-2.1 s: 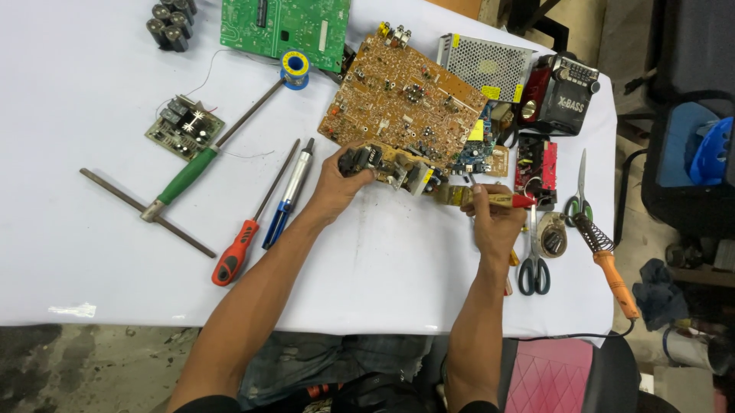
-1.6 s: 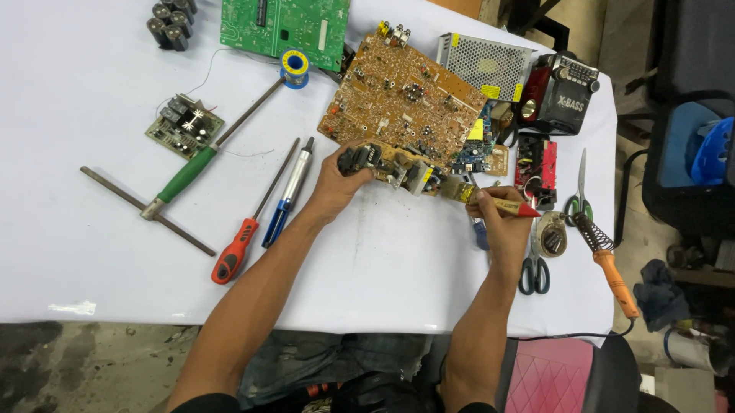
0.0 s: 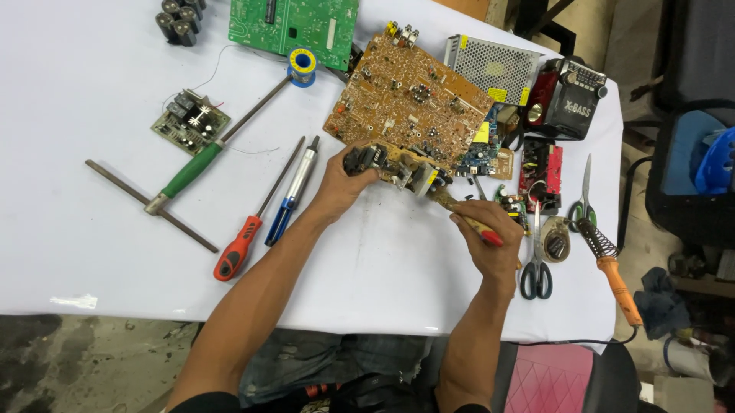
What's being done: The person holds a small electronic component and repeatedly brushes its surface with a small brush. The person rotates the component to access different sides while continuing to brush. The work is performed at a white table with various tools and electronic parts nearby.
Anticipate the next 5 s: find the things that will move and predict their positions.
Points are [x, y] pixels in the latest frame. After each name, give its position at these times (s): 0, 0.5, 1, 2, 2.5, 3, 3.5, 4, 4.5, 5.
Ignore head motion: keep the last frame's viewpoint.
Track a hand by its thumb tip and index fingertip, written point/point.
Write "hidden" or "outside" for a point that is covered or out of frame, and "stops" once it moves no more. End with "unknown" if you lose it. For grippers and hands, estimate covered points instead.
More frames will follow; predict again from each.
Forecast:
paintbrush with red-tipped wooden handle: [465, 216] [475, 210] [489, 171] [430, 151] [433, 183] [432, 177] [416, 191] [413, 187] [410, 188] [412, 194]
left hand: [381, 174]/[376, 147] [381, 173]/[377, 147] [383, 175]/[380, 147] [385, 176]/[381, 144] [387, 173]/[383, 141] [387, 174]/[385, 139] [377, 175]/[381, 144] [378, 174]/[387, 147] [380, 176]/[391, 142] [379, 174]/[388, 157]
right hand: [451, 215]/[455, 210] [468, 208]/[472, 204] [479, 166]/[478, 162] [421, 148]/[422, 144] [419, 179]/[419, 179] [418, 171]/[414, 168] [403, 188]/[405, 184] [395, 185]/[404, 183] [400, 184]/[407, 184] [402, 190]/[408, 191]

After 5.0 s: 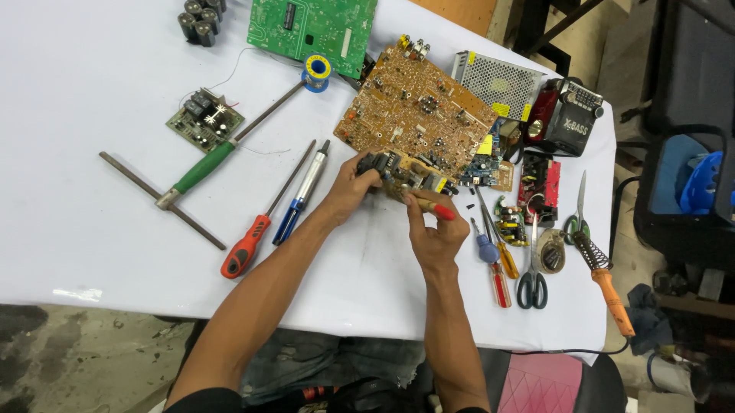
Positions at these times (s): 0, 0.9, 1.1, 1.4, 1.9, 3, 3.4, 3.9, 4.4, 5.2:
paintbrush with red-tipped wooden handle: [418, 200] [429, 202] [413, 205] [418, 203] [440, 206] [445, 175] [459, 172] [466, 175] [496, 191] [506, 194]
right hand: [408, 196]/[414, 197] [423, 191]/[428, 190] [410, 191]/[412, 190] [416, 189]/[413, 193] [432, 193]/[431, 196] [436, 158]/[438, 159] [447, 163]/[462, 155] [458, 167]/[471, 166] [483, 182]/[501, 186] [499, 184]/[517, 189]

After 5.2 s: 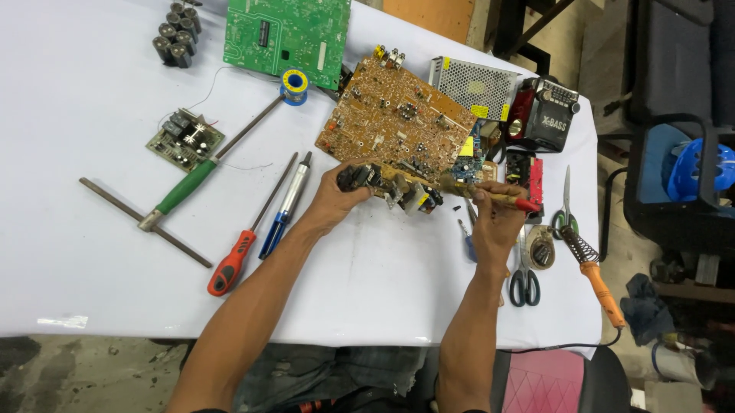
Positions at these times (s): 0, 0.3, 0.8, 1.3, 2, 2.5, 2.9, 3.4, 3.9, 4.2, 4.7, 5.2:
paintbrush with red-tipped wooden handle: [487, 196] [487, 197] [473, 203] [459, 198] [475, 204] [484, 205] [472, 215] [472, 212] [471, 213] [468, 218] [411, 209] [404, 218]
left hand: [374, 193]/[369, 162] [372, 193]/[369, 162] [375, 189]/[371, 164] [374, 187]/[371, 166] [372, 187]/[367, 163] [373, 187]/[365, 162] [374, 186]/[365, 160] [374, 187]/[367, 163] [373, 189]/[366, 163] [367, 192]/[366, 164] [359, 173]/[372, 152] [346, 156]/[369, 155]
right hand: [480, 187]/[497, 190] [481, 187]/[495, 190] [466, 189]/[465, 194] [445, 185]/[453, 190] [466, 198]/[458, 195] [489, 202]/[476, 200] [474, 208]/[462, 210] [481, 205]/[469, 206] [479, 206]/[465, 208] [476, 210]/[461, 211] [409, 203]/[407, 201] [397, 218]/[393, 210]

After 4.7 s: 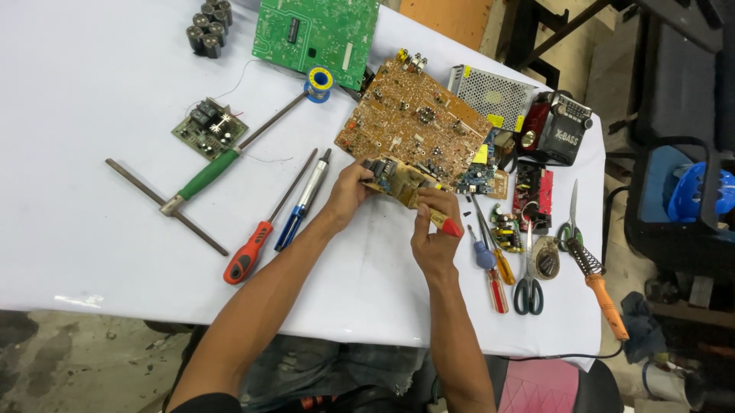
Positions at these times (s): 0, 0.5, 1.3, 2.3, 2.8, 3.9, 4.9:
paintbrush with red-tipped wooden handle: [427, 209] [421, 217] [428, 207] [465, 175] [473, 186] [493, 198] [438, 204]
left hand: [376, 171]/[389, 151] [365, 153]/[386, 154] [370, 153]/[387, 154] [396, 188]/[393, 158] [394, 191]/[391, 161] [398, 191]/[394, 157] [390, 193]/[387, 161]
right hand: [426, 203]/[424, 201] [414, 217]/[410, 208] [427, 207]/[421, 202] [461, 177]/[461, 167] [474, 186]/[472, 180] [500, 199]/[498, 188] [437, 200]/[441, 200]

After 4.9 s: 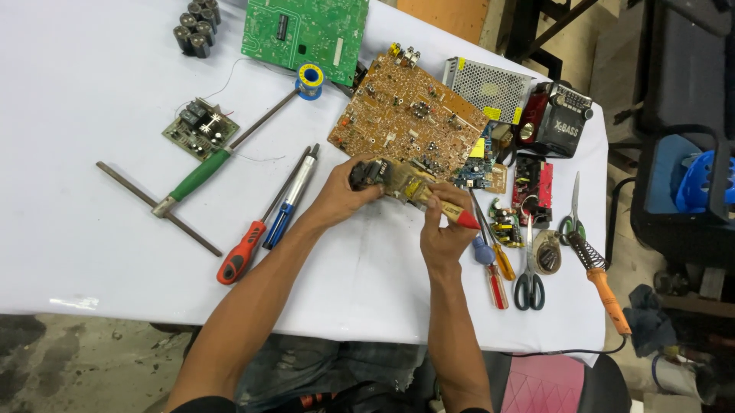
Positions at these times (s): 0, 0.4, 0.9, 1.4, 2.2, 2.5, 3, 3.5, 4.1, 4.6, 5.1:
paintbrush with red-tipped wooden handle: [432, 201] [421, 204] [426, 199] [426, 202] [441, 202] [435, 197] [492, 193] [482, 196] [494, 212] [480, 209] [443, 215]
left hand: [386, 191]/[382, 158] [380, 190]/[385, 160] [370, 177]/[383, 158] [369, 175]/[381, 162] [369, 175]/[378, 160] [366, 176]/[376, 162] [377, 187]/[381, 166] [386, 188]/[375, 162] stops
right hand: [431, 196]/[435, 196] [421, 200]/[423, 199] [428, 195]/[427, 192] [428, 197]/[425, 197] [436, 204]/[438, 194] [430, 194]/[435, 185] [496, 194]/[507, 184] [483, 191]/[486, 187] [493, 202]/[497, 203] [484, 200]/[487, 202] [439, 205]/[442, 209]

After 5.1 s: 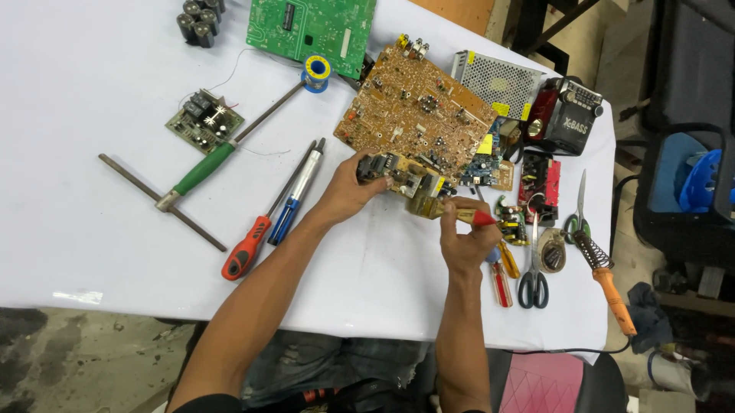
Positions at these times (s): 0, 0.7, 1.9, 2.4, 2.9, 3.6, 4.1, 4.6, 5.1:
paintbrush with red-tipped wooden handle: [451, 211] [438, 215] [421, 213] [430, 201] [427, 203] [430, 202] [454, 177] [444, 179] [421, 202]
left hand: [391, 182]/[382, 156] [390, 179]/[381, 155] [388, 173]/[391, 159] [378, 164]/[381, 154] [378, 162]/[385, 155] [383, 164]/[390, 156] [382, 166]/[389, 157] [383, 168]/[389, 159] [379, 160]/[392, 158]
right hand: [447, 202]/[450, 206] [436, 204]/[438, 208] [421, 204]/[427, 207] [417, 195]/[435, 193] [407, 195]/[422, 195] [422, 195]/[428, 194] [444, 172]/[444, 166] [441, 174]/[442, 170] [410, 199]/[413, 195]

